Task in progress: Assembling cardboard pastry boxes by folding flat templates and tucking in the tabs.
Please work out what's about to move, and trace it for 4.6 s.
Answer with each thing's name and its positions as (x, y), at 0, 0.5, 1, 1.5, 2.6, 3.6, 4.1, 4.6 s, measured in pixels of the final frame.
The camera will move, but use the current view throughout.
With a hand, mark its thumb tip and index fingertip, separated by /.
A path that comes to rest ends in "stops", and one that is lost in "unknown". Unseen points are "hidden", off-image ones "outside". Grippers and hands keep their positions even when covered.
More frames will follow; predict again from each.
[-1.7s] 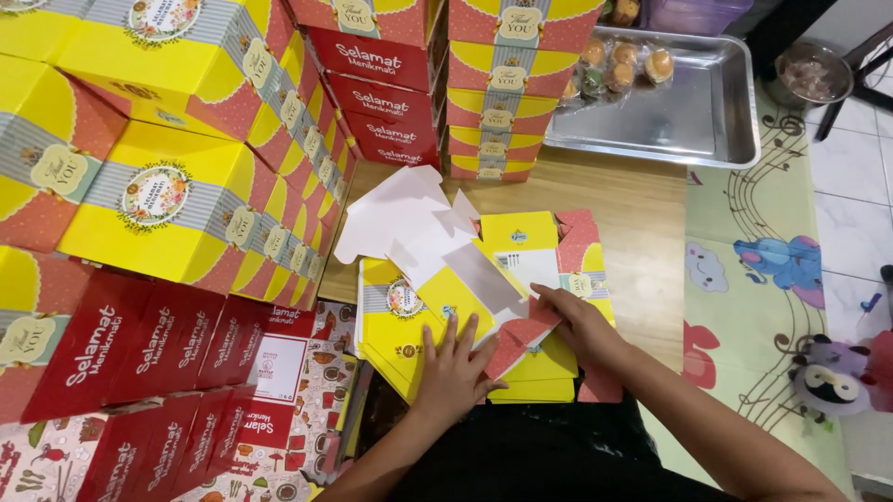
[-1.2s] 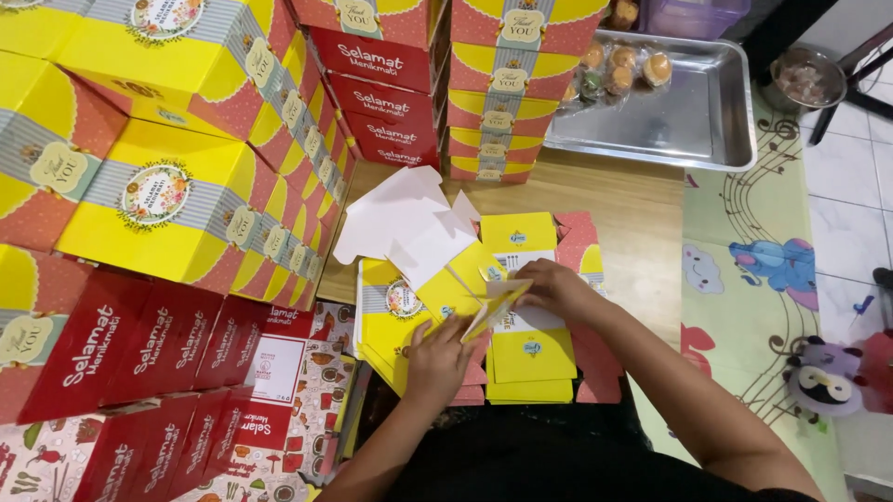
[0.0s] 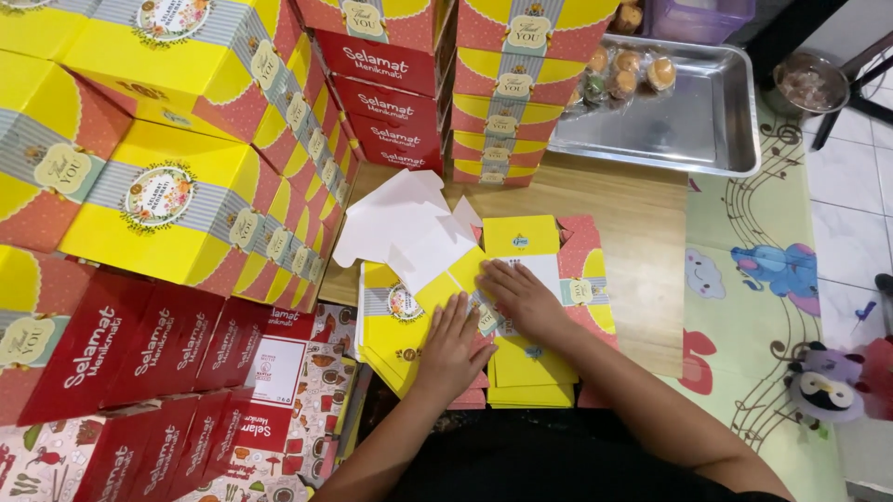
yellow and pink cardboard pastry box: (446, 271) (447, 277) (449, 280) (458, 277) (452, 259) (469, 282) (482, 275) (458, 282)
left hand: (496, 344)/(481, 312) (484, 355)/(485, 325) (469, 363)/(485, 342) (437, 345)/(442, 308) (428, 270)/(425, 283) (452, 347)/(470, 330) (500, 360)/(505, 320) (463, 377)/(453, 306)
right hand: (492, 304)/(480, 283) (494, 358)/(485, 301) (498, 368)/(486, 311) (504, 311)/(495, 299) (494, 262)/(502, 253) (552, 278)/(533, 274) (566, 282)/(580, 244) (497, 320)/(495, 280)

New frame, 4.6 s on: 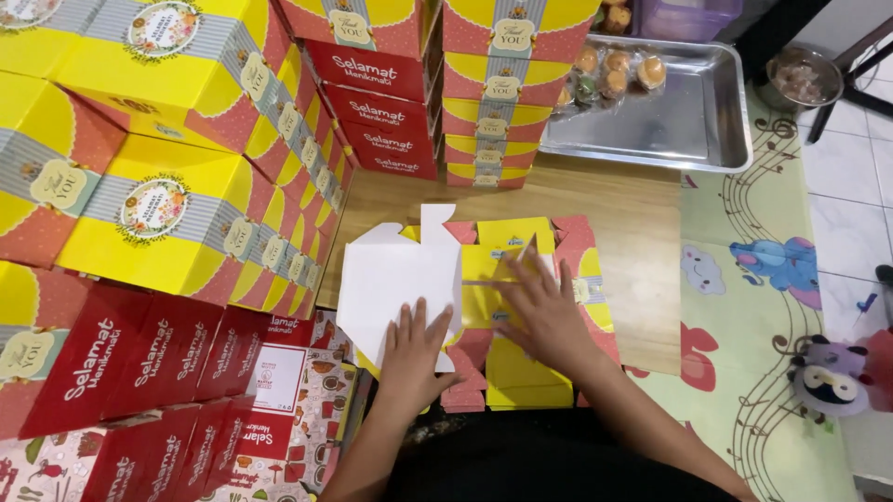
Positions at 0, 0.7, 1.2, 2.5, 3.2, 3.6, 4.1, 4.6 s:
yellow and pink cardboard pastry box: (453, 286) (473, 281) (474, 268) (454, 260) (452, 261) (454, 262) (450, 264) (442, 269)
left hand: (462, 381)/(450, 310) (439, 312)/(434, 281) (491, 296)/(494, 266) (447, 302)/(452, 297) (468, 298)/(472, 295) (482, 306)/(496, 290) (442, 325)/(445, 316) (489, 349)/(455, 325)
right hand: (493, 323)/(490, 283) (568, 307)/(591, 262) (593, 283)/(594, 277) (504, 286)/(497, 287) (500, 293)/(495, 290) (506, 297)/(495, 279) (545, 276)/(531, 264) (483, 331)/(466, 321)

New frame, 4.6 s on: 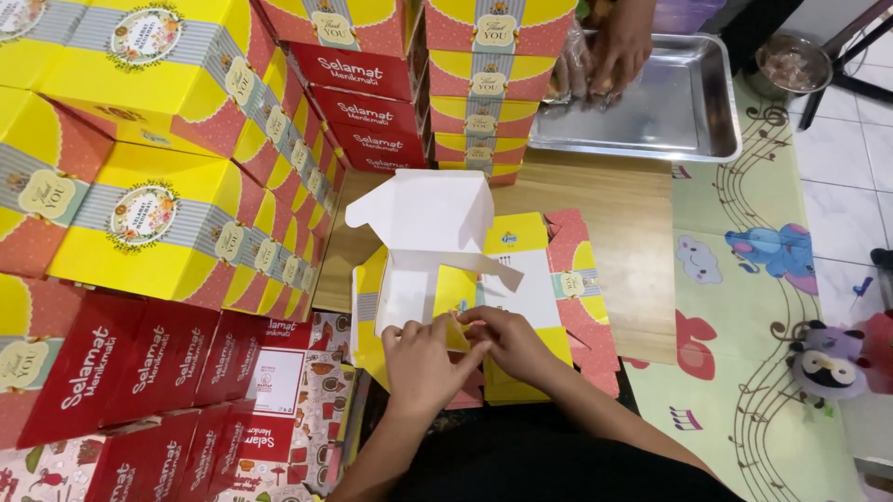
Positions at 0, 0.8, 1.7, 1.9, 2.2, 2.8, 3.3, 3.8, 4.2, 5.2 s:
yellow and pink cardboard pastry box: (435, 268) (424, 255) (458, 261) stops
left hand: (484, 345)/(450, 323) (444, 333)/(446, 329) (447, 329)/(446, 326) (453, 335)/(452, 329) (450, 340)/(452, 331) (447, 342)/(451, 336) (429, 320)/(426, 322) (432, 318)/(426, 318) (444, 321)/(436, 318) (451, 325)/(436, 324)
right hand: (477, 328)/(460, 318) (494, 296)/(473, 291) (472, 301)/(478, 301) (466, 298)/(469, 298) (460, 304)/(458, 301) (463, 309)/(467, 307) (463, 314)/(466, 309) (461, 314)/(464, 310) (464, 314)/(463, 311) (460, 315)/(459, 317)

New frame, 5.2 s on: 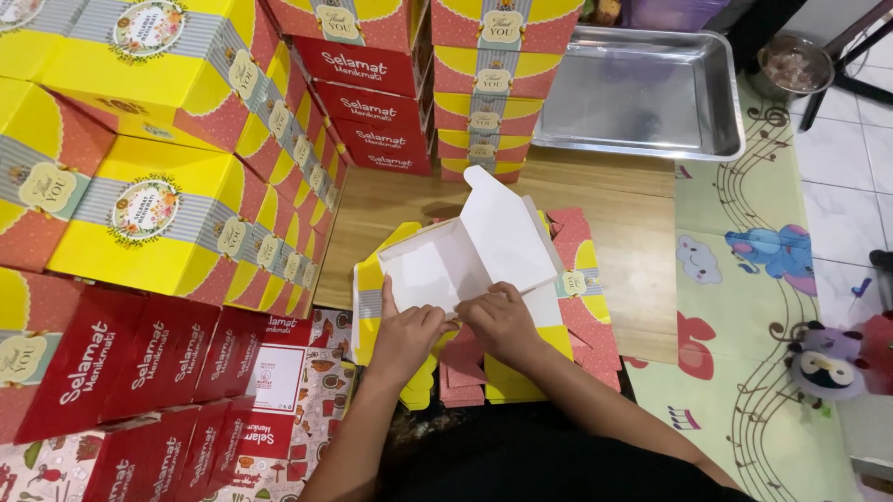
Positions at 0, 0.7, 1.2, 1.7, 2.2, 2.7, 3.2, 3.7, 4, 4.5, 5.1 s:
yellow and pink cardboard pastry box: (460, 259) (457, 259) (456, 258) (461, 256) (463, 256) (465, 255) (466, 253) (465, 250) (467, 265) (454, 308) (445, 263)
left hand: (452, 322)/(437, 321) (451, 314)/(437, 323) (449, 310)/(437, 317) (446, 329)/(429, 299) (421, 319)/(420, 323) (422, 320)/(433, 316) (429, 314)/(448, 303) (438, 311)/(447, 302) (434, 318)/(421, 292) (440, 323)/(375, 283) (410, 268)/(384, 253)
right hand: (461, 312)/(460, 314) (456, 312)/(459, 312) (462, 306)/(459, 307) (466, 299)/(460, 302) (468, 301)/(465, 307) (467, 303)/(463, 305) (473, 309)/(459, 307) (462, 310)/(448, 302) (480, 326)/(470, 324) (520, 317)/(519, 286) (496, 263)/(491, 244)

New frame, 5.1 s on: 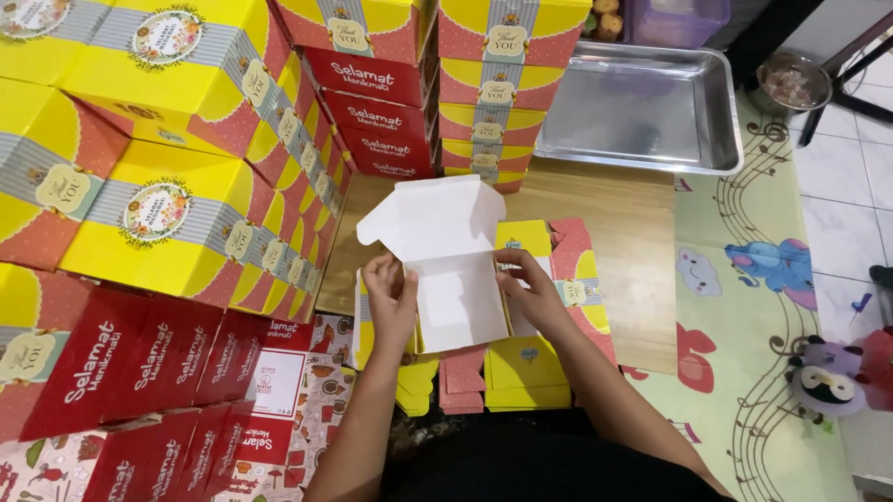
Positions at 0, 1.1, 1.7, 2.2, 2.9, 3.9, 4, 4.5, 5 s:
yellow and pink cardboard pastry box: (449, 272) (446, 274) (452, 274) (449, 274) (460, 293) (464, 287) (465, 288) (466, 268) (462, 264)
left hand: (415, 276)/(389, 261) (395, 304)/(387, 292) (417, 296)/(397, 266) (396, 241)/(361, 206) (404, 313)/(398, 263) (426, 308)/(421, 267) (427, 308)/(422, 269) (424, 300)/(417, 250) (421, 294)/(417, 244)
right hand: (500, 273)/(495, 254) (517, 279)/(505, 279) (500, 286)/(499, 260) (516, 227)/(527, 179) (520, 299)/(512, 254) (508, 305)/(501, 261) (506, 309)/(501, 264) (509, 280)/(505, 242) (498, 279)/(497, 245)

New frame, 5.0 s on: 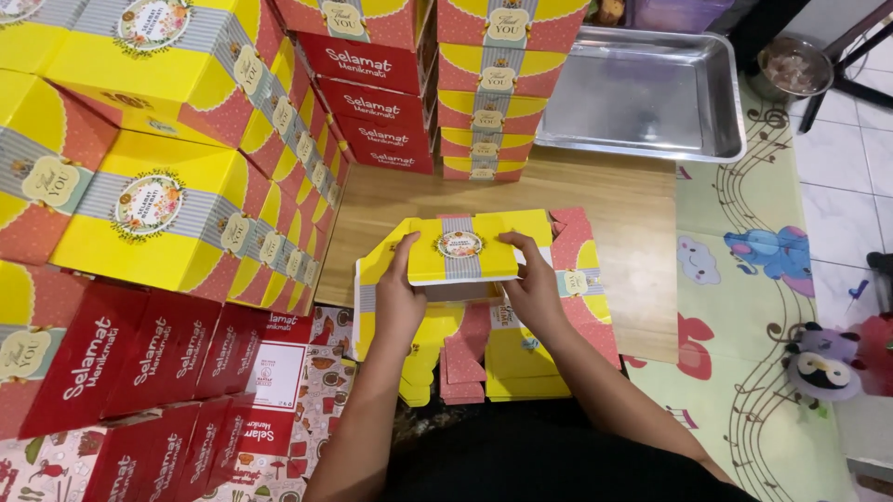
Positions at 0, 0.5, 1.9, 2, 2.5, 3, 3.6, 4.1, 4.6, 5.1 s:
yellow and pink cardboard pastry box: (462, 255) (461, 258) (461, 265) (458, 270) (460, 271) (459, 272) (463, 271) (467, 272) (467, 273) (457, 248)
left hand: (420, 286)/(416, 236) (416, 288)/(417, 237) (416, 316)/(413, 251) (415, 327)/(410, 257) (423, 316)/(415, 300) (422, 316)/(423, 296) (424, 318)/(416, 302) (429, 318)/(422, 302) (427, 317)/(426, 307) (417, 286)/(416, 272)
right hand: (499, 271)/(498, 236) (497, 289)/(499, 237) (521, 299)/(494, 256) (531, 299)/(503, 258) (513, 297)/(512, 287) (519, 303)/(514, 295) (519, 305)/(512, 303) (519, 306)/(516, 303) (519, 304)/(516, 303) (507, 277)/(502, 268)

